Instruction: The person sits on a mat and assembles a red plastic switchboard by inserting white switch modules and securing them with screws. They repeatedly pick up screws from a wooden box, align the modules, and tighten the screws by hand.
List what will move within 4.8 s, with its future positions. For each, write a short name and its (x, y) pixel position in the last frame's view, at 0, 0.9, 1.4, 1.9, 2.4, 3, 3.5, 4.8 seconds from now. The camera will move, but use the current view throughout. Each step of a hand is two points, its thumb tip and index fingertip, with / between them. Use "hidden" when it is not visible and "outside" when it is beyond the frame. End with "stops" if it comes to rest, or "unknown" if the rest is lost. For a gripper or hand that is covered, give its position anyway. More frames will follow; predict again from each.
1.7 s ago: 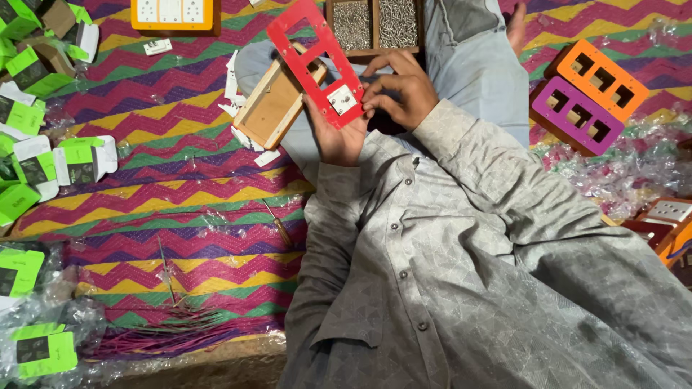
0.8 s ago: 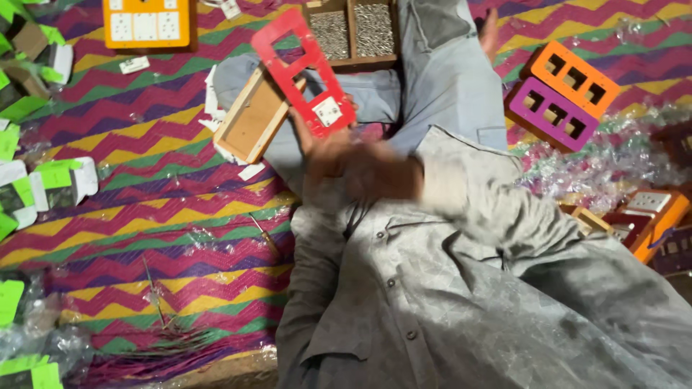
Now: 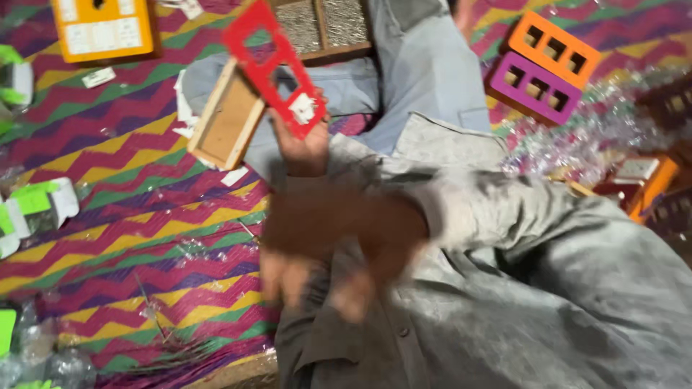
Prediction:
red plastic switchboard plate with white socket: (276, 69) (315, 75) (319, 77) (319, 75) stops
left hand: (266, 113)/(297, 85) (333, 101)/(326, 86) stops
right hand: (302, 295)/(280, 267) (329, 13)/(326, 10) (345, 16)/(346, 17) outside (372, 87)/(365, 85) (364, 104)/(360, 97) (360, 101)/(360, 93) (367, 94)/(359, 94)

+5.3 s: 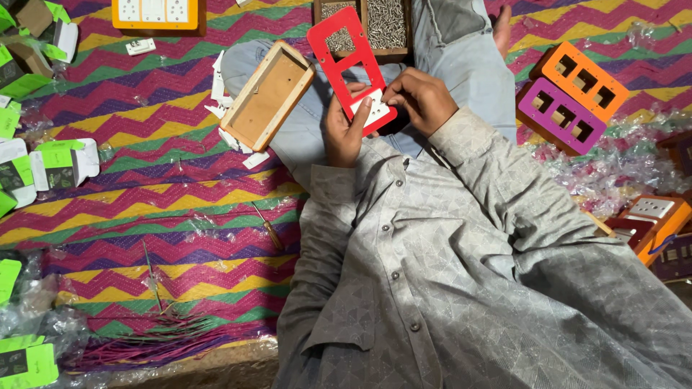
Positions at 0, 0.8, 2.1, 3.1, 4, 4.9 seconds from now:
red plastic switchboard plate with white socket: (350, 70) (347, 71) (353, 70) (344, 71) (378, 98) (345, 121)
left hand: (367, 101)/(362, 86) (366, 102)/(361, 87) (370, 103)/(365, 90) (362, 106)/(353, 82) (400, 128)/(402, 87) (296, 105)/(339, 81)
right hand: (395, 98)/(391, 95) (383, 109)/(390, 99) (390, 105)/(391, 97) (380, 102)/(385, 101) (407, 66)/(412, 85) (337, 34)/(340, 31)

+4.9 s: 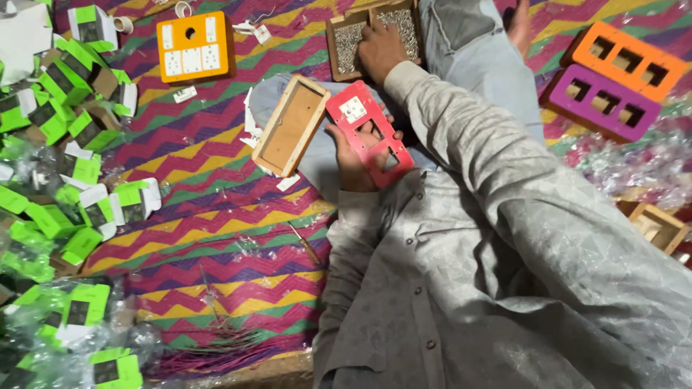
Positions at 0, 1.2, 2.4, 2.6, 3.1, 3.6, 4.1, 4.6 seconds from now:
left hand: (322, 126)/(361, 96) (329, 122)/(363, 92) (334, 117)/(366, 90) (331, 116)/(365, 87) stops
right hand: (356, 52)/(358, 49) (377, 96)/(374, 87) (378, 99)/(378, 89) (377, 106)/(379, 95) (377, 122)/(372, 108) (380, 119)/(374, 95) (382, 118)/(381, 102) (379, 120)/(382, 100)

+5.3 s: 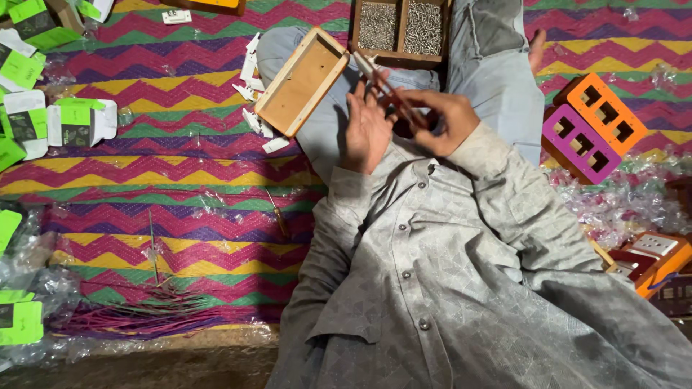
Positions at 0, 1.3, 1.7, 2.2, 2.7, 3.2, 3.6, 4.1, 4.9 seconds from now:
red plastic switchboard plate with white socket: (389, 92) (417, 69) (407, 75) (411, 70) (391, 84) stops
white switch module: hidden hidden hidden (372, 113) (392, 85) (381, 92) (379, 96) (381, 100) (383, 101)
left hand: (348, 97)/(373, 72) (388, 90)/(398, 77) (380, 92)/(387, 82) (379, 99)/(383, 89) (373, 98)/(376, 93) (387, 104)/(379, 95) (382, 105)/(375, 99) (384, 109)/(378, 106) (381, 105)/(374, 98)
right hand: (415, 125)/(404, 94) (286, 162)/(273, 149) (288, 185)/(262, 173) (376, 122)/(381, 105) (402, 87)/(411, 84) (387, 95)/(399, 94) (445, 2)/(435, 12) (406, 39)/(415, 33) outside

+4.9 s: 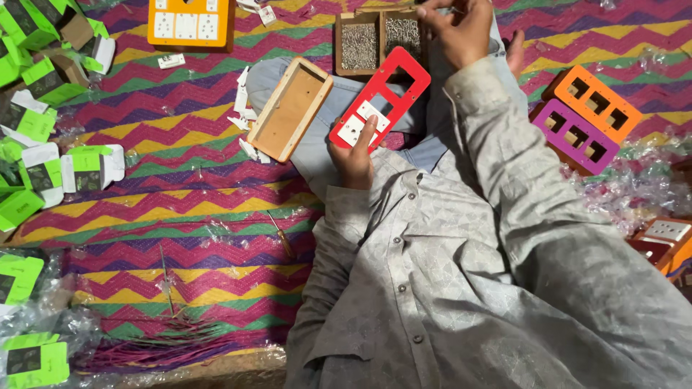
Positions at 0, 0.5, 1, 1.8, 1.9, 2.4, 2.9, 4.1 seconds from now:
left hand: (372, 119)/(365, 114) (372, 118)/(363, 115) (380, 123)/(366, 125) (383, 123)/(366, 127) stops
right hand: (416, 7)/outside (386, 111)/(388, 95) (380, 113)/(385, 101) (381, 113)/(389, 103) (381, 113)/(391, 101) (386, 119)/(402, 55) (384, 121)/(402, 68) (386, 119)/(399, 69)

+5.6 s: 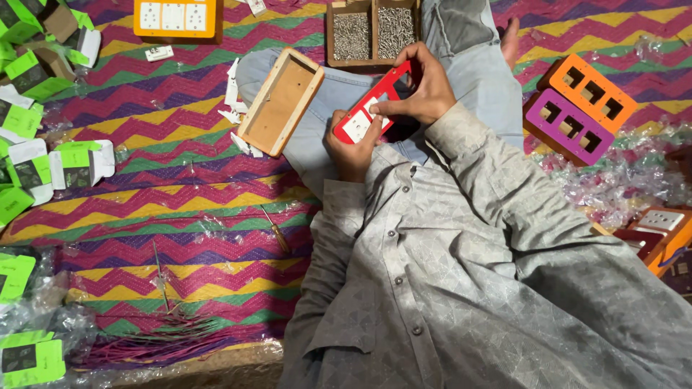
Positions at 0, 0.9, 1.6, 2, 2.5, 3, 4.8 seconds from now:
red plastic switchboard plate with white socket: (376, 102) (378, 101) (379, 101) (380, 98) (406, 95) (403, 103) (343, 91)
white switch module: (376, 111) (377, 110) (378, 111) (376, 108) (398, 104) (399, 109) (350, 106)
left hand: (379, 116)/(362, 122) (381, 114)/(362, 123) (383, 115)/(365, 122) (377, 112)/(362, 111) (414, 124)/(390, 89) (415, 128)/(391, 93) (330, 111)/(350, 95)
right hand: (378, 110)/(400, 67) (378, 107)/(404, 65) (377, 105)/(408, 66) (397, 74)/(413, 53) (438, 46)/(433, 52) (439, 48)/(436, 56) unknown

